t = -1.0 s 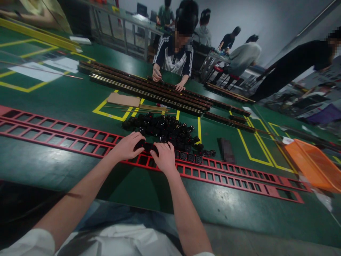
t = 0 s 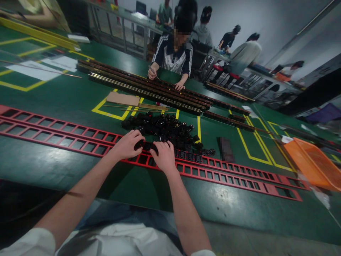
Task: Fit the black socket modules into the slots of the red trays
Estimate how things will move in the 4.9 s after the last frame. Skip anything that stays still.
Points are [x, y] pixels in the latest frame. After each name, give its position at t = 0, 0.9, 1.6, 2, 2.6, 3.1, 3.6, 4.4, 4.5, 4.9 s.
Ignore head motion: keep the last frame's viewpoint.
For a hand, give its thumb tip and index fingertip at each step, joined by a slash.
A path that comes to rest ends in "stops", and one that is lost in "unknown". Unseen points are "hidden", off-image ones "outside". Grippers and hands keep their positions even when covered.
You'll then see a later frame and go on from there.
black socket module: hidden hidden hidden hidden hidden hidden [127, 127] [128, 130] [126, 131] [127, 135]
left hand: [141, 146]/[145, 142] [144, 149]/[146, 141] [143, 147]/[145, 142] [143, 148]/[145, 142] [143, 148]/[146, 142] [136, 134]/[132, 125] [132, 134]/[132, 127] [132, 132]/[133, 125] [131, 133]/[130, 125] [130, 137]/[132, 130]

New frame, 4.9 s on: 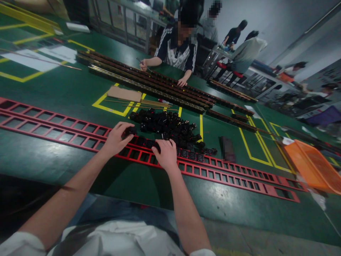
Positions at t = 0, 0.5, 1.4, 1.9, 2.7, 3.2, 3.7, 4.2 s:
black socket module: [128, 132] [128, 133] [130, 137] [132, 139] stops
left hand: [131, 134]/[134, 126] [131, 134]/[133, 127] [133, 134]/[135, 135] [131, 133]/[132, 136] stops

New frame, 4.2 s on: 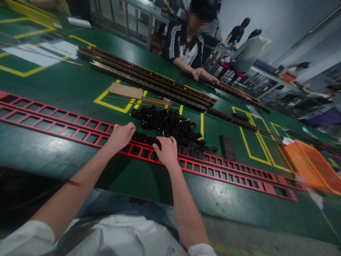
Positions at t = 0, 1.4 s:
long red slotted tray: [160, 144] [186, 152]
left hand: [134, 129]/[134, 131] [162, 145]/[161, 139]
right hand: [154, 143]/[155, 138] [183, 153]/[181, 148]

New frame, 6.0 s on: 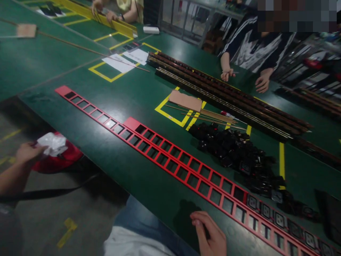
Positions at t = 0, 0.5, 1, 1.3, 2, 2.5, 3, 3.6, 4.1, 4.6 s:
black socket module: hidden hidden hidden hidden [246, 192] [237, 192] [234, 193] stops
right hand: [196, 220]/[191, 219] [201, 223]/[194, 224] [268, 219]/[263, 209] [254, 193]/[258, 182] [250, 194]/[244, 187] [257, 201]/[249, 191] [242, 203]/[242, 193] [240, 207]/[240, 194] [239, 206]/[237, 193] [236, 205]/[235, 192]

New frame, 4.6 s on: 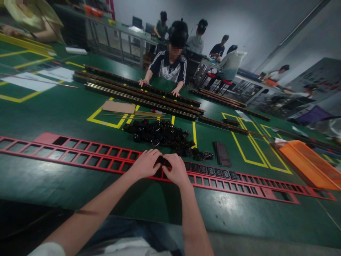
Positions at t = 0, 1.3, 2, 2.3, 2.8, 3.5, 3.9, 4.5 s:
black socket module: hidden hidden [157, 148] [157, 147] [156, 147] [152, 158] stops
left hand: [159, 163]/[162, 158] [148, 148]/[152, 141] [150, 149]/[158, 144] [151, 150]/[157, 141] [151, 151]/[155, 143] [151, 162]/[156, 156] [150, 164]/[155, 158] [153, 165]/[155, 157]
right hand: [164, 166]/[161, 158] [163, 163]/[163, 157] [158, 151]/[158, 143] [160, 153]/[158, 142] [161, 154]/[159, 151] [169, 149]/[166, 145] [166, 149]/[162, 148] [164, 150]/[160, 149]

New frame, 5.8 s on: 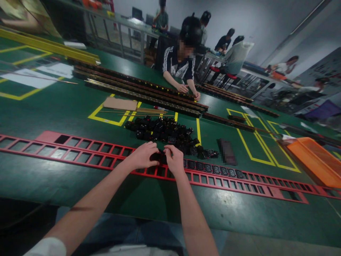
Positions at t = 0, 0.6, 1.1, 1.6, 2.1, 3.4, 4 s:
black socket module: [156, 156] [156, 157] [157, 157] [158, 157] [155, 155] [146, 154] [147, 155]
left hand: [158, 163]/[158, 156] [155, 161]/[158, 155] [155, 161]/[158, 156] [155, 161]/[157, 156] [157, 157]/[157, 150] [151, 161]/[147, 153] [151, 161]/[148, 153]

